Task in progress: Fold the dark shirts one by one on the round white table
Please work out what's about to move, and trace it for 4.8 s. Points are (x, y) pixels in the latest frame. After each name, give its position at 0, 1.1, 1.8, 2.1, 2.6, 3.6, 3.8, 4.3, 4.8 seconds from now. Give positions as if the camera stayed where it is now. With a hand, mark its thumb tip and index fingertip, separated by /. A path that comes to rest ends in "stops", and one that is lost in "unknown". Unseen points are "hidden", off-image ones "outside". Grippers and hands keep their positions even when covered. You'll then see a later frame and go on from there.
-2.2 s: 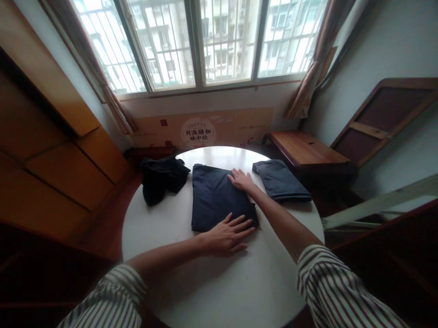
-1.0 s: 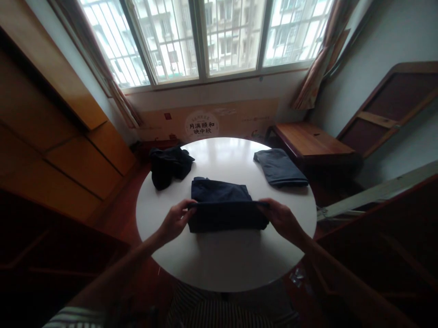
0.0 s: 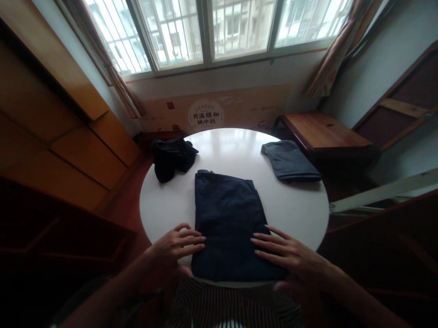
navy blue shirt: (231, 224) (233, 224) (236, 193) (236, 168) (230, 201) (228, 198) (227, 198) (228, 197) (228, 195)
left hand: (195, 270)/(206, 249) (209, 213)/(210, 213) (210, 205)/(209, 176) (206, 173)/(205, 164) (208, 226)/(190, 198) (197, 191)/(195, 196) (208, 189)/(211, 182) (210, 181)/(208, 182) (214, 184)/(209, 174)
right hand: (278, 284)/(255, 255) (251, 211)/(255, 213) (264, 181)/(263, 159) (261, 163)/(261, 153) (258, 221)/(262, 192) (251, 190)/(252, 196) (247, 186)/(247, 189) (250, 189)/(252, 193) (245, 192)/(247, 184)

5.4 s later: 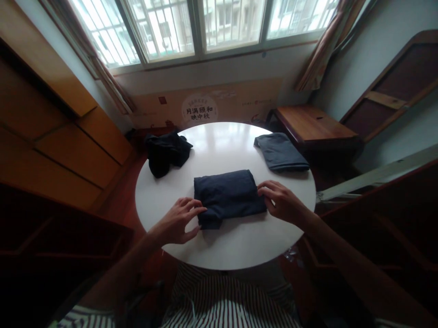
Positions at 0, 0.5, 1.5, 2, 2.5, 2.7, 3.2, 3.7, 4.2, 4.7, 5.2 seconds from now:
left hand: (200, 225)/(209, 212) (210, 230)/(208, 228) (243, 194)/(243, 178) (246, 198)/(250, 183) (202, 181)/(201, 178) (198, 183)/(195, 193) (198, 186)/(195, 190) (218, 193)/(214, 181) (221, 196)/(213, 181) (229, 226)/(227, 197) (199, 185)/(205, 182)
right hand: (265, 200)/(253, 200) (225, 192)/(224, 179) (248, 181)/(250, 183) (250, 192)/(251, 197) (247, 181)/(250, 190) (240, 172)/(245, 177) (206, 175)/(208, 178) (221, 170)/(221, 170) (239, 179)/(246, 181) (237, 180)/(238, 167) (230, 181)/(228, 171)

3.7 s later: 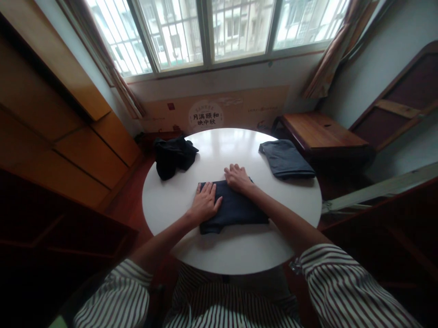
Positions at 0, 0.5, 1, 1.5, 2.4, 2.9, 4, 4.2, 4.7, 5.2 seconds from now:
left hand: (222, 197)/(218, 185) (224, 199)/(217, 184) (232, 230)/(230, 201) (204, 188)/(209, 185) (204, 182)/(207, 181) (217, 183)/(214, 185) (207, 186)/(201, 190) (207, 185)/(200, 188) (235, 213)/(236, 203) (239, 228)/(242, 205)
right hand: (225, 175)/(225, 174) (243, 183)/(250, 186) (241, 184)/(242, 172) (234, 186)/(232, 175) (205, 229)/(195, 211) (205, 229)/(195, 214) (240, 179)/(242, 180) (241, 177)/(245, 178) (250, 200)/(255, 198) (247, 190)/(246, 185)

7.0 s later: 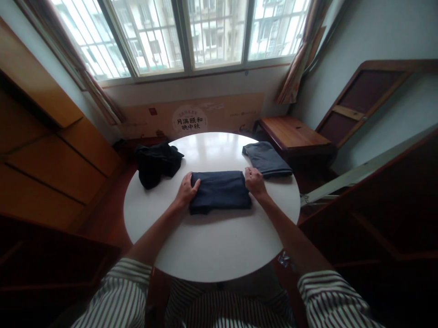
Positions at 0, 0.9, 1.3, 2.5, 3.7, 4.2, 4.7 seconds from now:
navy blue shirt: (220, 191) (221, 194) (227, 190) (268, 154) stops
black polo shirt with white stripes: (164, 160) (164, 160) (164, 160) (164, 160) (164, 160) (186, 163) (209, 166)
left hand: (200, 179)/(193, 171) (206, 185)/(204, 176) (184, 172)/(207, 182) (261, 158)/(252, 151) (200, 171)/(204, 169) unknown
right hand: (244, 169)/(241, 169) (221, 184)/(220, 172) (230, 173)/(238, 174) (267, 142)/(271, 136) (220, 170)/(222, 171) (217, 177)/(219, 177) (221, 175)/(221, 165)

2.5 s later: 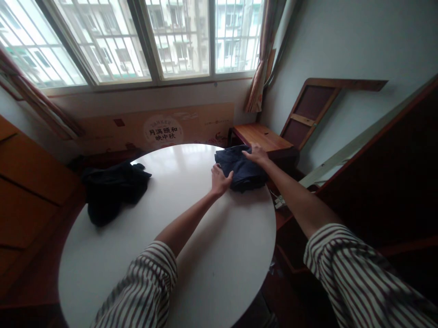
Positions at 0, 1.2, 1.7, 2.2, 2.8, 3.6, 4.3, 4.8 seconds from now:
black polo shirt with white stripes: (123, 185) (123, 185) (152, 186) (180, 186) (190, 197) (188, 201) (186, 220) (186, 224)
left hand: (234, 171)/(225, 164) (168, 195)/(174, 190) unknown
right hand: (239, 153)/(242, 147) (193, 189)/(195, 190) (190, 198)/(192, 197) (192, 197)/(193, 184) (201, 187)/(202, 181) (201, 191)/(193, 185) (199, 194)/(196, 185) (198, 195)/(196, 196)

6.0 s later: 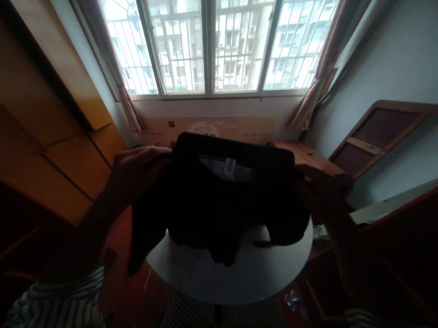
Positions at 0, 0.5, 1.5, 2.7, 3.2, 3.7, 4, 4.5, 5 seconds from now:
black polo shirt with white stripes: (219, 200) (219, 207) (216, 231) (219, 223) (219, 221) (216, 222) (214, 220) (215, 221) (226, 226)
right hand: (281, 173)/(274, 173) (252, 158)/(254, 161) (250, 192)/(251, 196) (231, 172)/(230, 163) (261, 217)/(265, 210) (263, 227)/(270, 207) (259, 226)/(270, 204) (253, 215)/(255, 219) (282, 234)/(285, 219)

